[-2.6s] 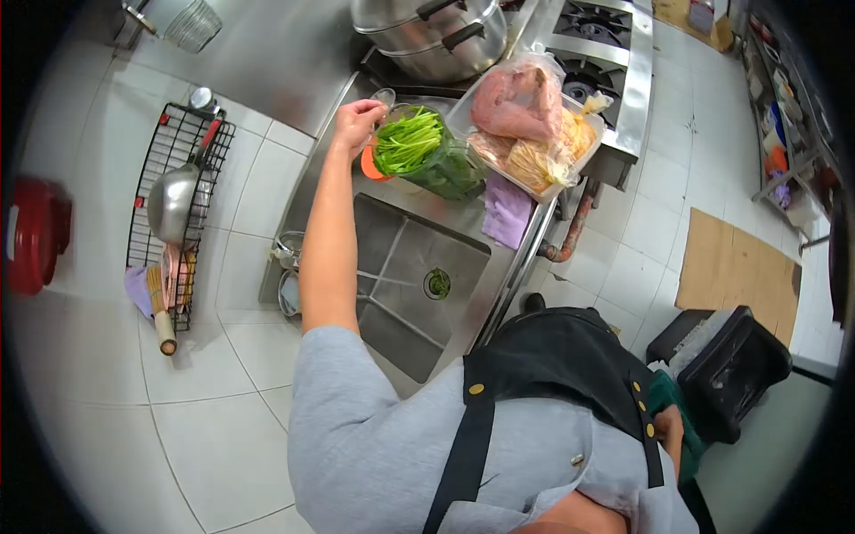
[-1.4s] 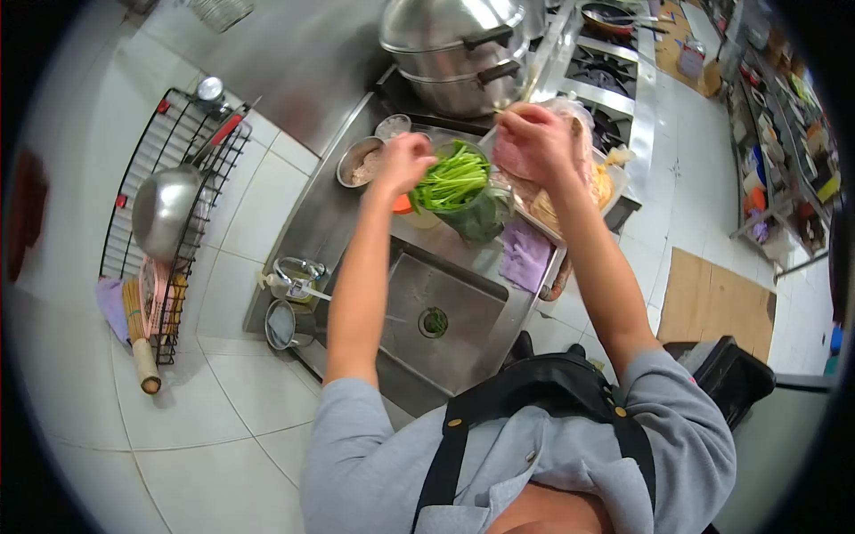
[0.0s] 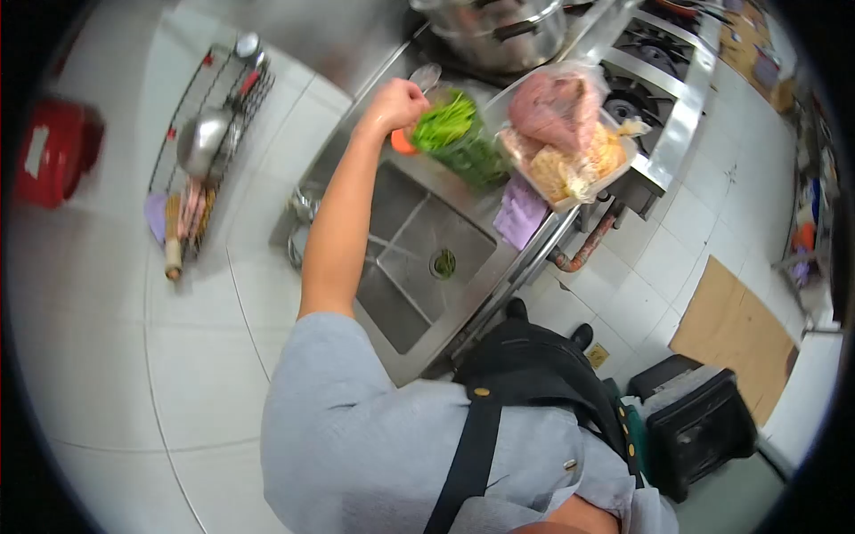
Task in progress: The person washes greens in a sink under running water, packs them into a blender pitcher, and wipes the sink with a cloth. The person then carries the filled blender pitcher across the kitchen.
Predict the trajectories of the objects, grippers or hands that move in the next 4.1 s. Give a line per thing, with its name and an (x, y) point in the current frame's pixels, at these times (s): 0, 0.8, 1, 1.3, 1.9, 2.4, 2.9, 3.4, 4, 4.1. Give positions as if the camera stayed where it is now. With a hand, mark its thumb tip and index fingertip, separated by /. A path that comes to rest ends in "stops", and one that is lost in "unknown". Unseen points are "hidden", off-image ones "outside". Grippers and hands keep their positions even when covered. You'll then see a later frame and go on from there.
left hand: (426, 109)/(419, 117) (471, 255)/(471, 237) (487, 261)/(490, 246) (423, 237)/(414, 228) (432, 241)/(425, 231) (469, 252)/(463, 239) (502, 278)/(508, 270) (435, 258)/(433, 249) (431, 264)/(419, 252) (431, 264)/(420, 252)
right hand: (622, 435)/(622, 436) (453, 261)/(449, 250) (459, 264)/(454, 254) stops

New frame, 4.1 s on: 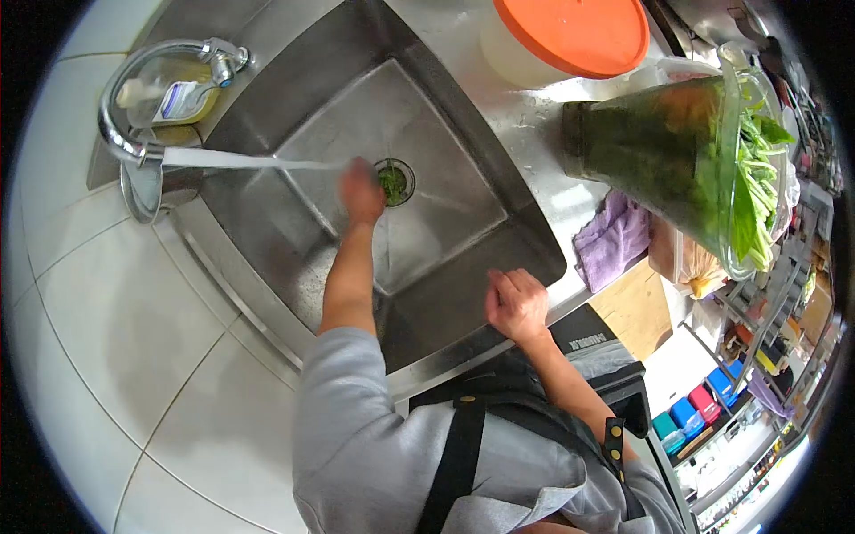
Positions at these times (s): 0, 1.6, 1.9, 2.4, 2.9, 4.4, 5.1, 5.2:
purple cleaning cloth: (611, 239) (611, 239) (611, 239) (611, 239) (611, 239) (560, 261) (255, 22) (261, 77)
round metal sink strainer: (393, 182) (516, 413) (515, 427) (512, 454) (374, 212) (390, 184) stops
green trash bin swing lid: hidden (532, 462) (532, 452) (533, 489) hidden hidden hidden hidden
left hand: (377, 184)/(360, 162) (523, 418)/(522, 423) (528, 413)/(523, 411) (523, 464)/(515, 464) (363, 241)/(352, 237) (278, 194)/(246, 181) (384, 320)/(379, 292) (281, 274)/(297, 239)
right hand: (496, 287)/(494, 276) (481, 314)/(478, 296) (475, 308)/(474, 289) (469, 278)/(454, 265) (254, 147)/(261, 155) (559, 297)/(552, 287) (262, 80)/(244, 71) (272, 120)/(248, 109)

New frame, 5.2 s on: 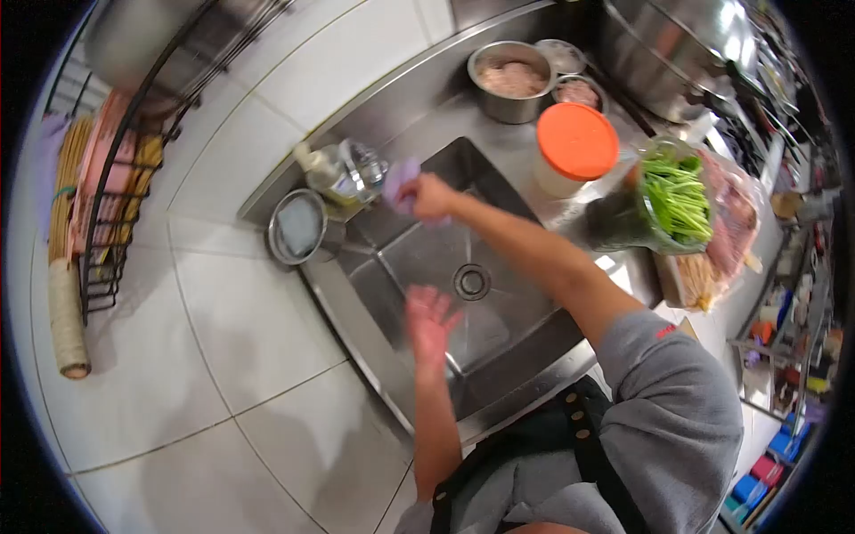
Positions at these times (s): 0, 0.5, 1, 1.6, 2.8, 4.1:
purple cleaning cloth: (402, 184) (514, 175) (595, 340) (340, 264) hidden (615, 310)
left hand: (415, 304)/(424, 288) (544, 202)/(544, 172) (605, 368)/(617, 346) (354, 268)/(338, 261) (477, 296)/(477, 307) (581, 303)/(574, 277)
right hand: (417, 210)/(399, 201) (629, 366)/(624, 354) (657, 306)/(651, 299) (543, 361)/(535, 342) (485, 310)/(480, 316) (648, 316)/(646, 315)

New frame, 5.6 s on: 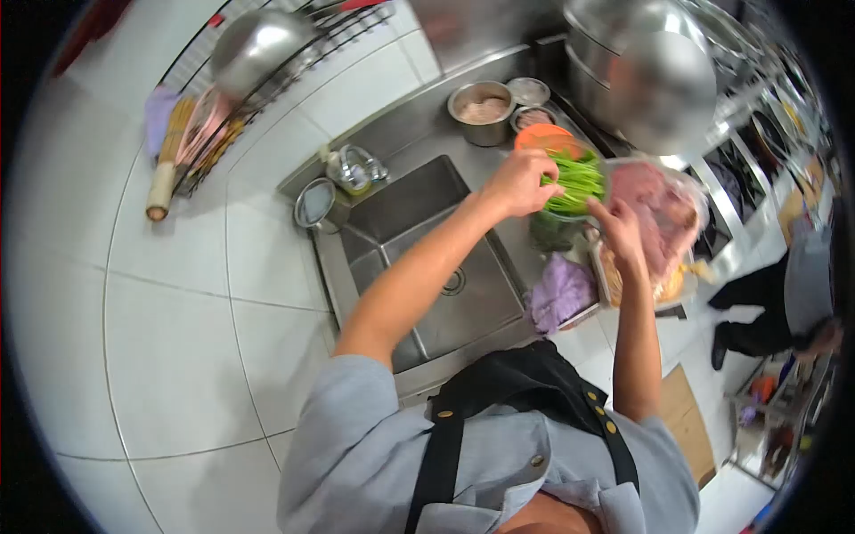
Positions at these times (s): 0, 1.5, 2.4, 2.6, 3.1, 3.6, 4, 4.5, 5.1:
clear blender pitcher of greens: (566, 198) (420, 229) (413, 237) (423, 242) stops
purple cleaning cloth: (561, 292) (561, 292) (561, 292) (561, 292) (561, 292) (561, 292) (561, 292) (560, 282) (556, 245)
left hand: (552, 183)/(541, 180) (386, 188)/(389, 191) (406, 215)/(397, 203) (427, 229)/(417, 211) (421, 237)/(420, 230) (418, 238)/(400, 242) (413, 252)/(404, 244) (413, 255)/(408, 252) (421, 240)/(421, 224)
right hand: (592, 199)/(593, 213) (428, 240)/(433, 256) (443, 274)/(447, 266) (498, 296)/(502, 282) (528, 310)/(531, 300) (530, 302)/(528, 291) (530, 303)/(529, 292) (552, 301)/(568, 283) (539, 265)/(552, 242)

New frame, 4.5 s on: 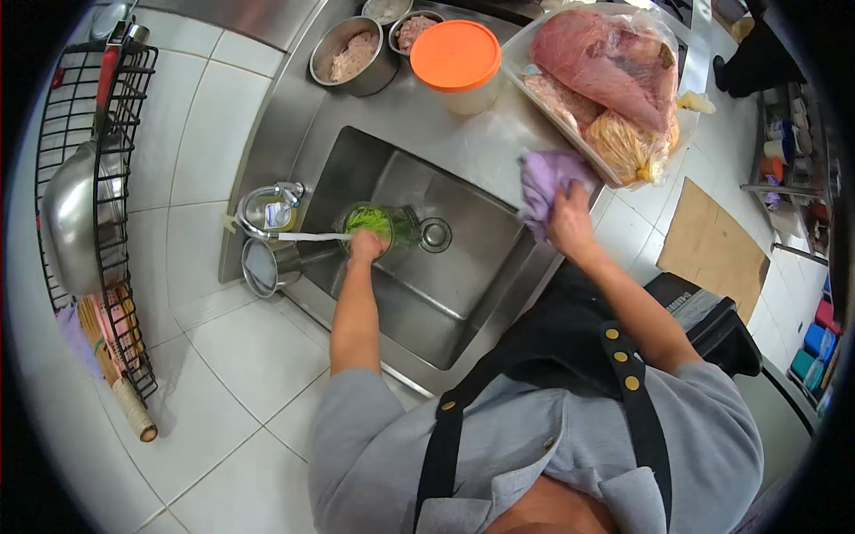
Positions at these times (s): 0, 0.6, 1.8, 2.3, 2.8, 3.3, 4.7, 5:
purple cleaning cloth: (550, 184) (524, 148) hidden (553, 177) stops
left hand: (384, 243)/(377, 243) (381, 230)/(370, 214) (377, 236)/(365, 230) (384, 215)/(347, 210) (379, 213)/(348, 210) (385, 220)/(361, 212) (379, 211)/(354, 212) (380, 215)/(366, 205)
right hand: (555, 212)/(562, 185) (520, 183)/(519, 150) unknown

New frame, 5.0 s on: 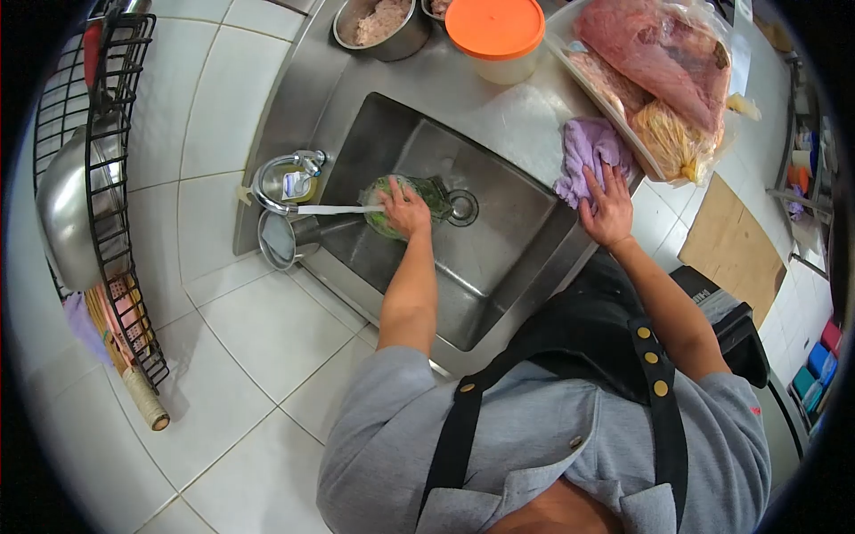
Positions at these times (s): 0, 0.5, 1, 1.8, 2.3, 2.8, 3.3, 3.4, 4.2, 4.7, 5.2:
clear blender pitcher of greens: (405, 206) (405, 206) (405, 206) (395, 204) (397, 200) (402, 204) (434, 214) (444, 217) (453, 255) (421, 258) (430, 251)
left hand: (407, 187)/(391, 176) (406, 189)/(397, 179) (406, 191)/(398, 182) (407, 189)/(397, 179) (404, 198)/(393, 194) (407, 195)/(392, 181) (444, 210)/(439, 198) (451, 211)/(446, 200) (379, 266)/(407, 238) (351, 271)/(365, 252) (370, 269)/(348, 264)

